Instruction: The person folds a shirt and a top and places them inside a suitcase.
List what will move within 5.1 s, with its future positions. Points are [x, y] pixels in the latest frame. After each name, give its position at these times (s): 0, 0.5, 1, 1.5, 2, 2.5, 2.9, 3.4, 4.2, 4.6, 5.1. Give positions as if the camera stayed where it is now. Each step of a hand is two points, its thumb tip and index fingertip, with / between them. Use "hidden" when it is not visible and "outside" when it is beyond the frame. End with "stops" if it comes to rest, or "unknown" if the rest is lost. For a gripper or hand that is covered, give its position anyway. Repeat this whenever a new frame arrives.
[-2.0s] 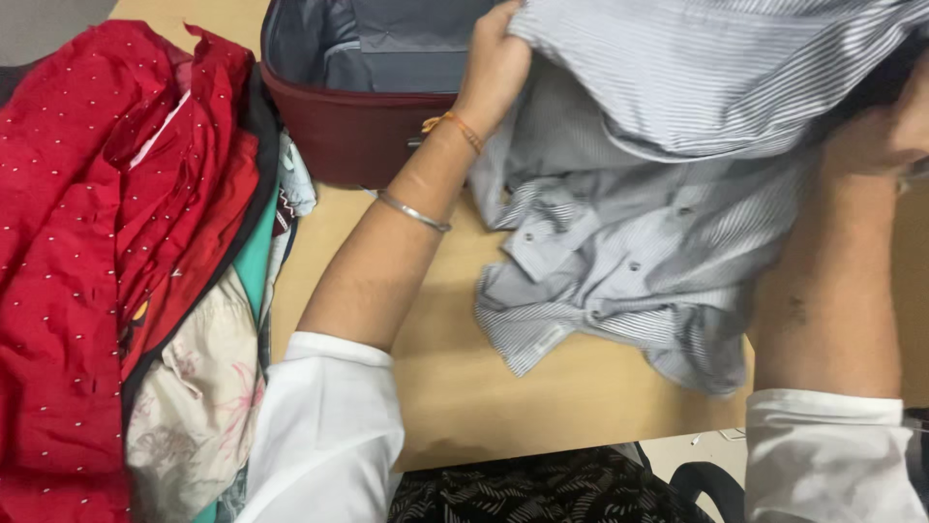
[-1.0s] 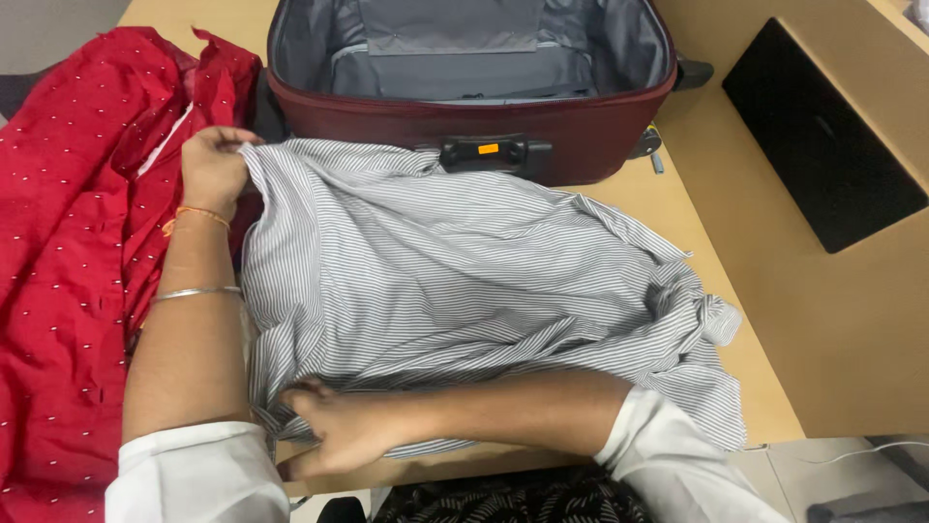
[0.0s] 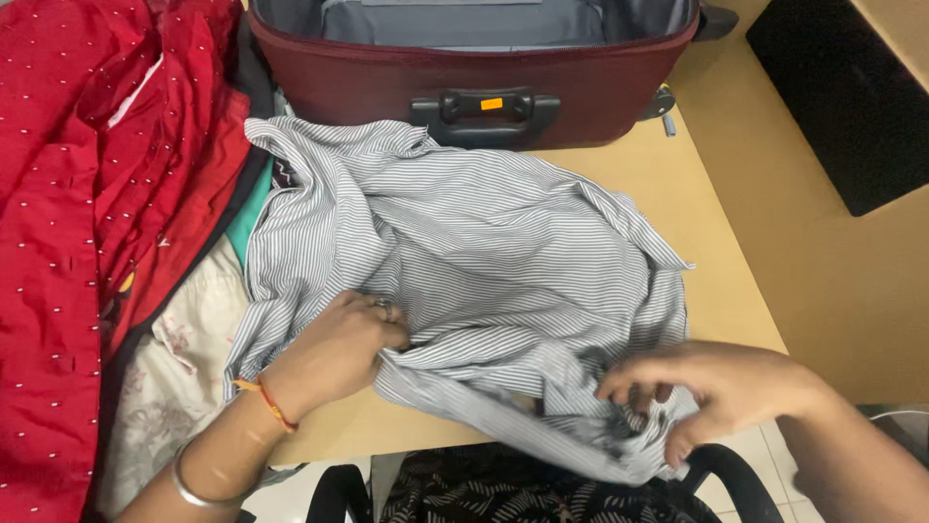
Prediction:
grey and white striped shirt: [464, 283] [479, 284] [483, 282] [476, 296] [487, 304] [501, 323] [493, 342] [513, 344] [487, 308] [499, 306] [502, 308]
left hand: [372, 351]/[397, 348] [322, 383]/[345, 386] [444, 428]/[485, 402] [293, 446]/[288, 452] [292, 463]/[329, 416] [421, 299]/[428, 268] [409, 326]/[405, 275] [472, 221]/[457, 197] [268, 155]/[236, 155] [363, 228]/[309, 237] [320, 205]/[287, 199]
right hand: [641, 421]/[598, 365] [658, 322]/[662, 244] [638, 434]/[607, 366] [595, 422]/[576, 342] [678, 435]/[657, 424] [631, 242]/[651, 189] [605, 266]/[599, 220] [637, 268]/[617, 210] [682, 180]/[687, 172] [697, 157]/[674, 156] [669, 175]/[685, 151]

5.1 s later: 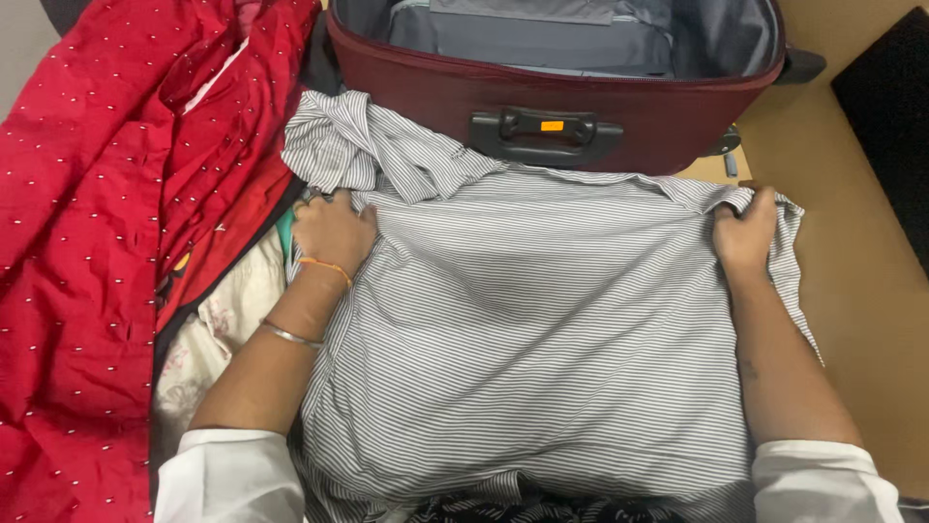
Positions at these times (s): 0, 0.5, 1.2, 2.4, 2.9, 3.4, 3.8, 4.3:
grey and white striped shirt: [537, 327] [543, 331] [534, 360] [537, 348] [543, 346] [533, 331] stops
left hand: [371, 210]/[340, 201] [415, 179]/[389, 193] [261, 360]/[269, 345] [255, 160]/[283, 138] [317, 145]/[311, 141] [474, 228]/[451, 183] [449, 233]/[428, 191] [449, 236]/[431, 195]
right hand: [723, 208]/[742, 185] [746, 207]/[744, 199] [831, 305]/[802, 295] [648, 250]/[687, 218] [645, 224]/[694, 199] [621, 224]/[632, 194] [724, 203]/[734, 204] [805, 191]/[807, 180]

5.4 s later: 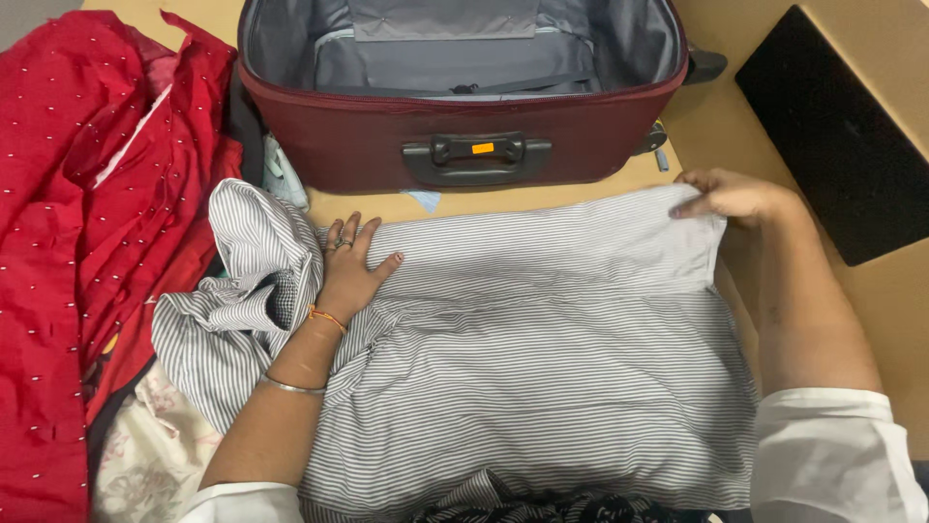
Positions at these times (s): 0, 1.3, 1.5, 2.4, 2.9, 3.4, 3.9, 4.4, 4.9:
grey and white striped shirt: [501, 349] [501, 334] [503, 332] [461, 356] [492, 333] [498, 332] [495, 334] [492, 339] [494, 327]
left hand: [399, 260]/[377, 222] [430, 256]/[420, 223] [341, 258]/[328, 223] [307, 281]/[290, 195] [337, 255]/[332, 240] [331, 242]/[323, 239] [321, 231]/[309, 229] [262, 217]/[242, 196] [212, 227]/[186, 205]
right hand: [671, 215]/[668, 197] [593, 238]/[616, 194] [598, 227]/[621, 185] [376, 263]/[374, 197] [676, 177]/[722, 139] [653, 242]/[657, 212] [673, 225]/[695, 201] [627, 208]/[645, 188] [555, 241]/[552, 204]

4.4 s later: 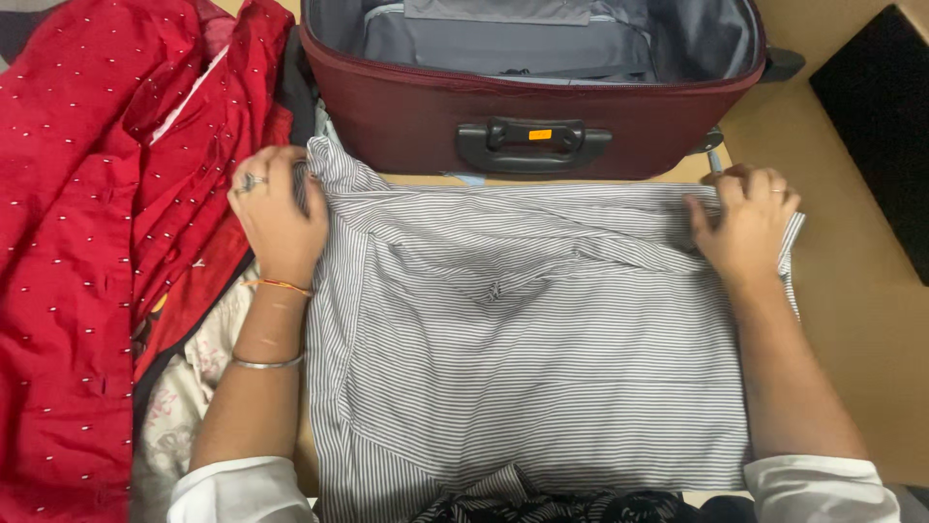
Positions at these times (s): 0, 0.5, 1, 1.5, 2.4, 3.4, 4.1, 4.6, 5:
grey and white striped shirt: [534, 327] [534, 315] [532, 317] [533, 323] [536, 316] [532, 246] [539, 261] stops
left hand: [317, 183]/[301, 161] [265, 189]/[243, 165] [410, 271]/[374, 222] [415, 343]/[395, 289] [330, 507]/outside [325, 215]/[347, 204] [322, 212]/[343, 208] [322, 237]/[346, 233] [343, 216]/[394, 250]
right hand: [683, 207]/[706, 187] [601, 234]/[601, 195] [595, 222]/[600, 183] [686, 332]/[690, 280] [841, 452]/[807, 412] [561, 330]/[563, 315] [579, 374]/[560, 351] [675, 269]/[678, 234] [735, 228]/[725, 185]

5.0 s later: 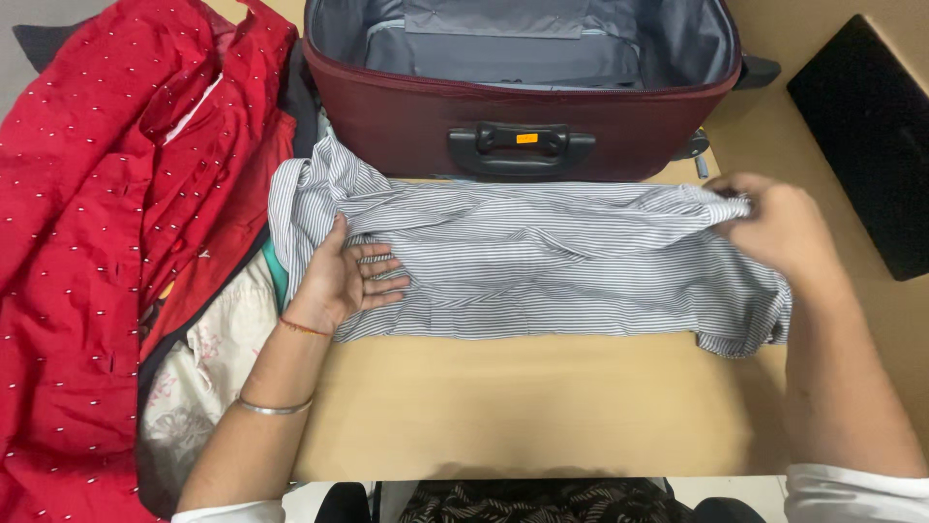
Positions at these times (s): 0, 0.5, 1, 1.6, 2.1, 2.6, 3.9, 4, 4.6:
grey and white striped shirt: [530, 259] [529, 243] [522, 257] [516, 255] [522, 258] [521, 256] [486, 269] [483, 265] [473, 264]
left hand: [340, 216]/[390, 251] [331, 232]/[362, 219] [335, 254]/[355, 253] [332, 267]/[325, 273] [341, 348]/[322, 288] [283, 324]/[280, 295] [556, 266]/[542, 218] [549, 265]/[535, 216] [546, 263]/[529, 216]
right hand: [721, 233]/[711, 191] [767, 194]/[797, 153] [703, 250]/[725, 223] [757, 244]/[755, 227] [664, 248]/[678, 226] [529, 283]/[537, 231] [531, 292]/[538, 231] [541, 291]/[548, 232] [741, 299]/[770, 270]

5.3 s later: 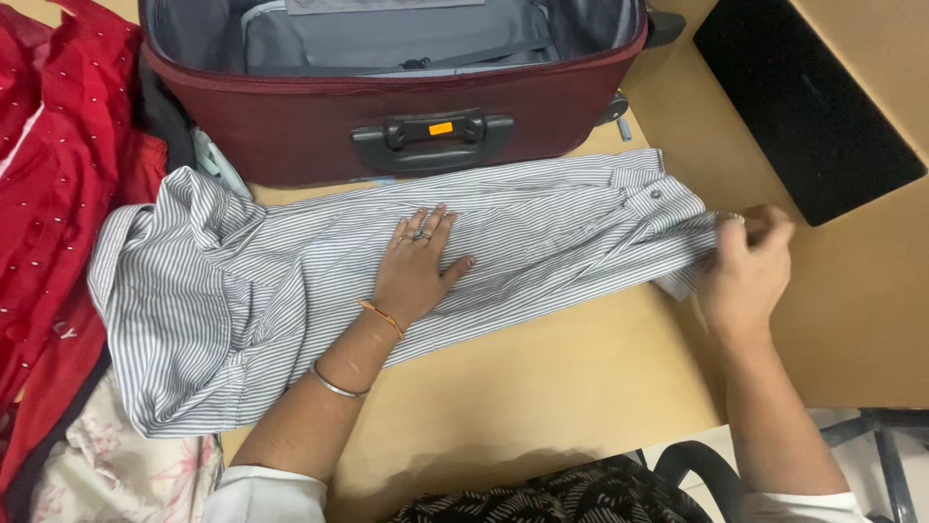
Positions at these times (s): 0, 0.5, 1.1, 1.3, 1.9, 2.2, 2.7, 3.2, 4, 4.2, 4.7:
grey and white striped shirt: [399, 270] [398, 270] [402, 270] [404, 271] [406, 272] [407, 267] [516, 252] [435, 263] [418, 274] [411, 273] [419, 271]
left hand: [473, 260]/[450, 214] [473, 260]/[450, 215] [475, 262]/[452, 216] [477, 264]/[454, 218] [473, 264]/[446, 217] [473, 264]/[447, 217] [507, 280]/[488, 235] [470, 246]/[465, 225] [501, 332]/[470, 293] [523, 369]/[478, 303] [465, 298]/[464, 288]
right hand: [723, 250]/[719, 227] [639, 298]/[649, 271] [686, 267]/[678, 249] [662, 274]/[666, 237] [613, 214]/[684, 201] [619, 224]/[651, 225] [695, 169]/[730, 144] [538, 230]/[528, 189] [537, 308]/[520, 275] [525, 297]/[518, 272] [517, 232]/[521, 223]

